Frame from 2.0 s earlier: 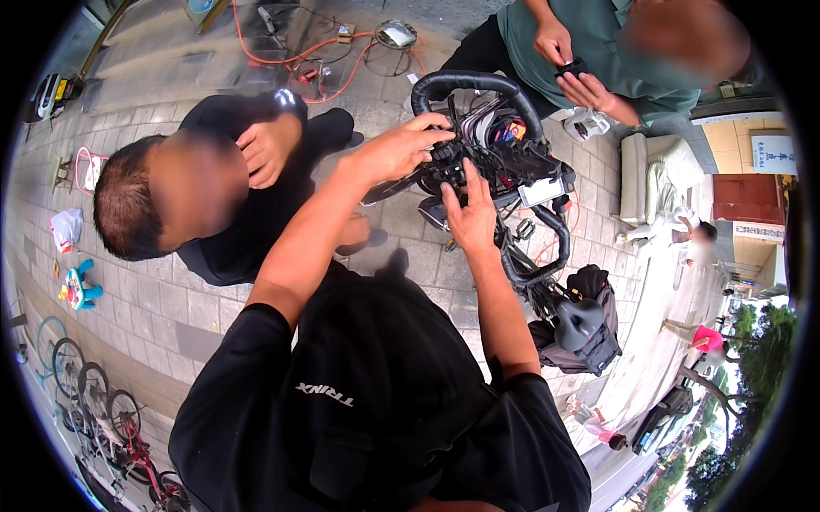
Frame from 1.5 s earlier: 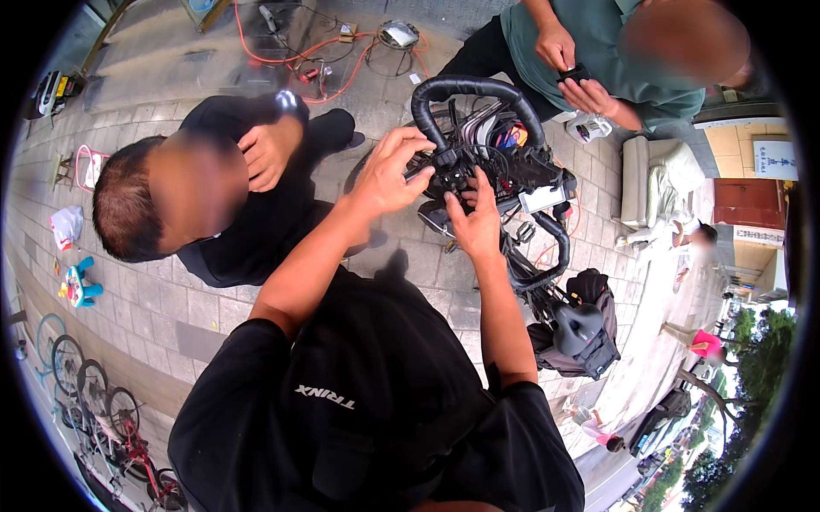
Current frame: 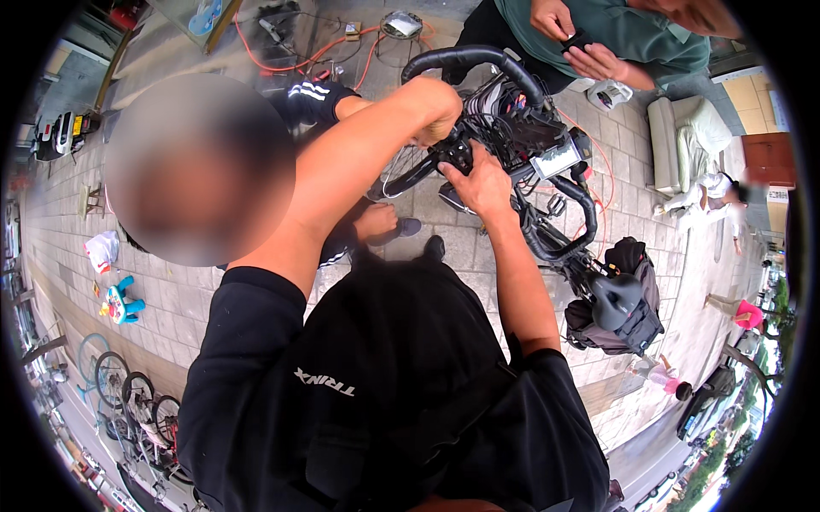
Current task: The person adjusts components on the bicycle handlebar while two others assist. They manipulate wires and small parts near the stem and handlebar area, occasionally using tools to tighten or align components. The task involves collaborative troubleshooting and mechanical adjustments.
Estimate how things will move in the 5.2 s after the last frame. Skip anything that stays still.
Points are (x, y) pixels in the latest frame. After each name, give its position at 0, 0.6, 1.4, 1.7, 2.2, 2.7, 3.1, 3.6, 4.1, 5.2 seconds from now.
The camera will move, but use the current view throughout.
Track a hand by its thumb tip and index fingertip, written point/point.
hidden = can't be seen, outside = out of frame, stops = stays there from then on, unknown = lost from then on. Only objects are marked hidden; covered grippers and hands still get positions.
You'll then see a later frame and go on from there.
left hand: (414, 142)/(425, 132) (411, 147)/(421, 129) (430, 162)/(430, 134) (441, 164)/(428, 132) (439, 136)/(441, 120) (420, 137)/(424, 124) (413, 154)/(425, 147) (426, 123)/(425, 108) (406, 140)/(406, 124) (432, 164)/(429, 149)
right hand: (444, 167)/(475, 143) (444, 165)/(471, 143) (448, 158)/(473, 130) (452, 162)/(472, 134) (518, 202)/(534, 183) (528, 210)/(533, 208) (527, 212)/(531, 209) (537, 215)/(540, 212) (473, 178)/(477, 153) (462, 157)/(479, 136)

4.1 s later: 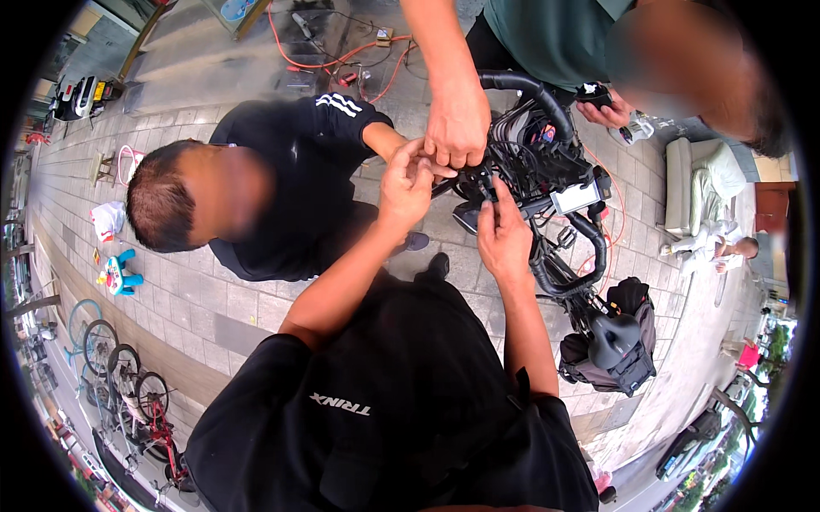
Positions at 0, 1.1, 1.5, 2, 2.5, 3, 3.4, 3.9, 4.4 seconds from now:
left hand: (428, 158)/(430, 142) (451, 186)/(449, 170) (465, 172)/(462, 154) (467, 154)/(476, 140) (466, 153)/(473, 142) stops
right hand: (490, 206)/(498, 181) (482, 183)/(501, 164) (476, 187)/(499, 166) (476, 184)/(499, 163) (475, 181)/(501, 161) (473, 182)/(502, 161) (477, 181)/(503, 160) (481, 196)/(489, 166) (478, 188)/(486, 152)

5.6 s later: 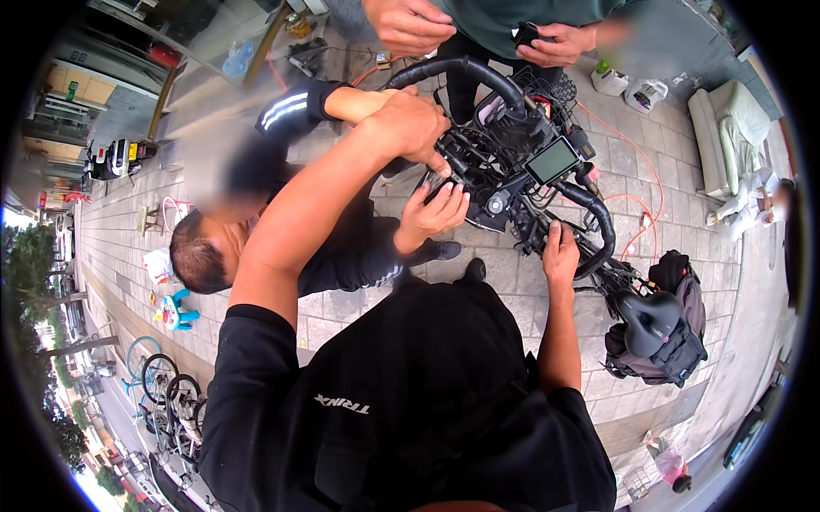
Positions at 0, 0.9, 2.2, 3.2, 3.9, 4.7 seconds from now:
left hand: (441, 173)/(434, 131) (441, 170)/(426, 139) (432, 155)/(438, 126) (442, 174)/(434, 155) (442, 173)/(445, 165) (445, 172)/(446, 172)

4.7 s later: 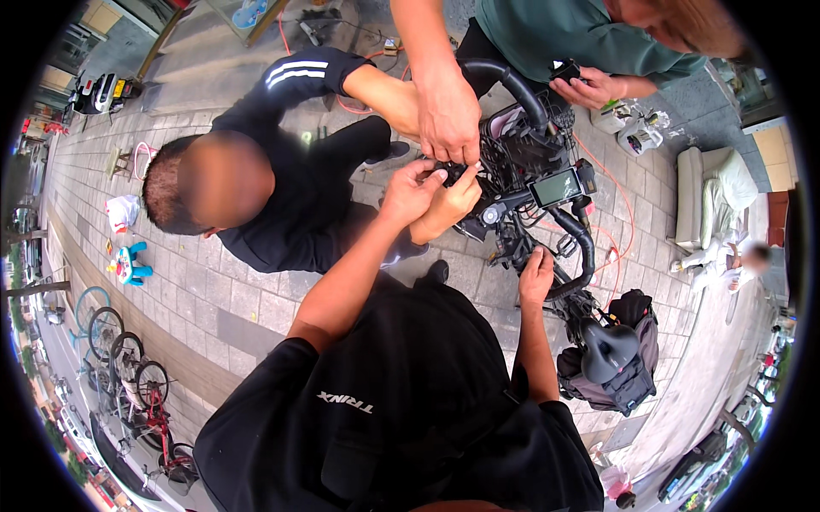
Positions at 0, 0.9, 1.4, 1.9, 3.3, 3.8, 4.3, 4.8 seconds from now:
black bicycle with butterfly handlebar: (512, 202) (530, 202) (534, 203) (529, 198) stops
black folding hex multi-tool: hidden (442, 176) (451, 185) (435, 220) (435, 215) (450, 186) (463, 181) (464, 178)
left hand: (442, 171)/(442, 171) (453, 173)/(450, 167) (457, 186)/(459, 176) (440, 224)/(437, 216) (448, 187)/(449, 173) (458, 166)/(469, 158) (470, 156)/(465, 162) (466, 158)/(466, 163)
right hand: (538, 249)/(539, 246) (468, 176)/(480, 163) (468, 182)/(487, 173) (455, 165)/(484, 146) (450, 171)/(480, 156) (468, 193)/(488, 173) (478, 195)/(482, 181) (486, 191)/(490, 177)

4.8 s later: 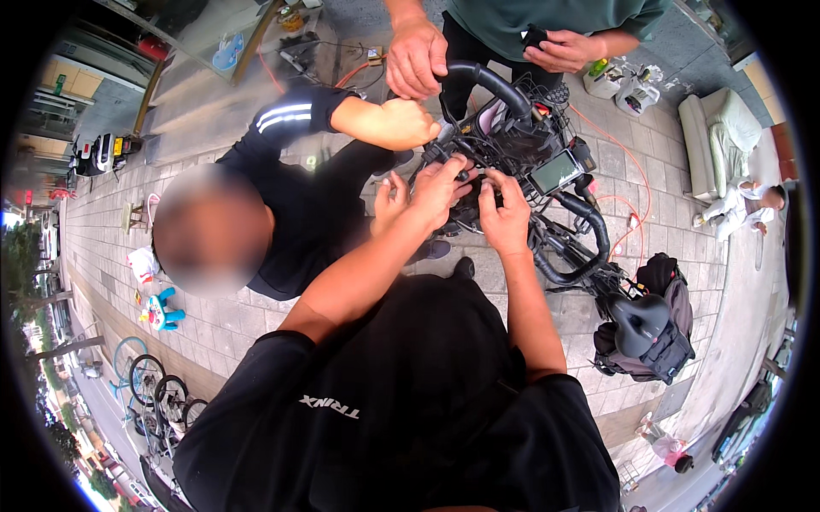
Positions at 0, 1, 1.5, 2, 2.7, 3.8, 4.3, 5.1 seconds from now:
black folding hex multi-tool: (464, 178) (467, 182) (469, 180) (434, 207) (424, 186) hidden hidden (423, 226)
left hand: (462, 158)/(464, 162) (463, 161)/(467, 166) (486, 179)/(484, 181) (440, 196)/(438, 180) (424, 157)/(427, 157) (434, 137)/(440, 146) (424, 150)/(430, 163) (436, 201)/(438, 203)
right hand: (487, 187)/(488, 172) (486, 185)/(485, 173) (494, 180)/(493, 167) (444, 174)/(467, 134) (433, 160)/(454, 125) (440, 169)/(457, 143) (434, 171)/(449, 150) (444, 180)/(442, 178)

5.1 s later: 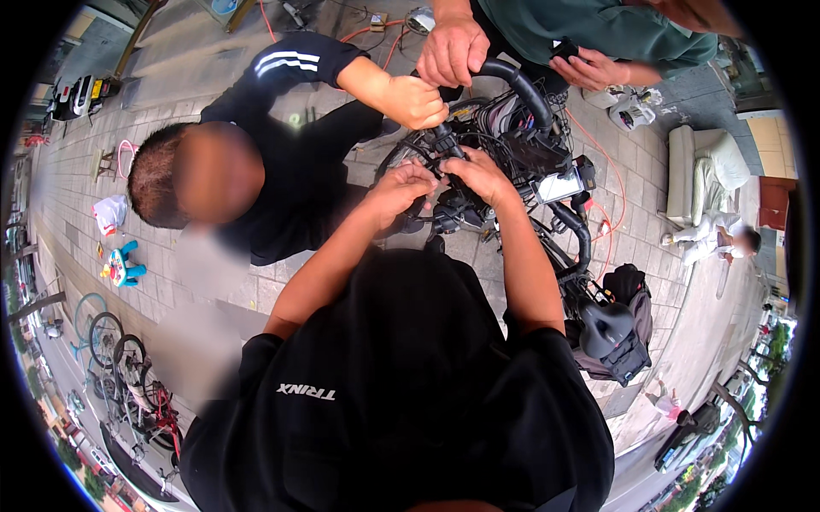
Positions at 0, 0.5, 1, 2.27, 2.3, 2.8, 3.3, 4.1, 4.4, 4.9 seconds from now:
black bicycle with butterfly handlebar: (530, 197) (524, 191) (524, 191) (533, 191) (535, 190) (542, 185) (533, 192) stops
black folding hex multi-tool: (418, 205) (423, 207) (430, 205) (457, 217) (457, 215) (464, 204) (433, 216) (427, 189) stops
left hand: (436, 182)/(437, 184) (435, 182)/(439, 184) (440, 159)/(448, 171) (443, 169)/(459, 193) (443, 171)/(459, 194) (451, 173)/(468, 198) (425, 177)/(442, 199) (425, 157)/(442, 172) (428, 159)/(446, 175) (425, 158)/(441, 167)
right hand: (447, 163)/(443, 159) (448, 165)/(452, 157) (446, 165)/(448, 166) (455, 174)/(459, 182) (456, 174)/(460, 181) (462, 176)/(463, 179) (455, 166)/(480, 144) (443, 141)/(468, 131) (450, 154)/(471, 145) (454, 160)/(472, 147)

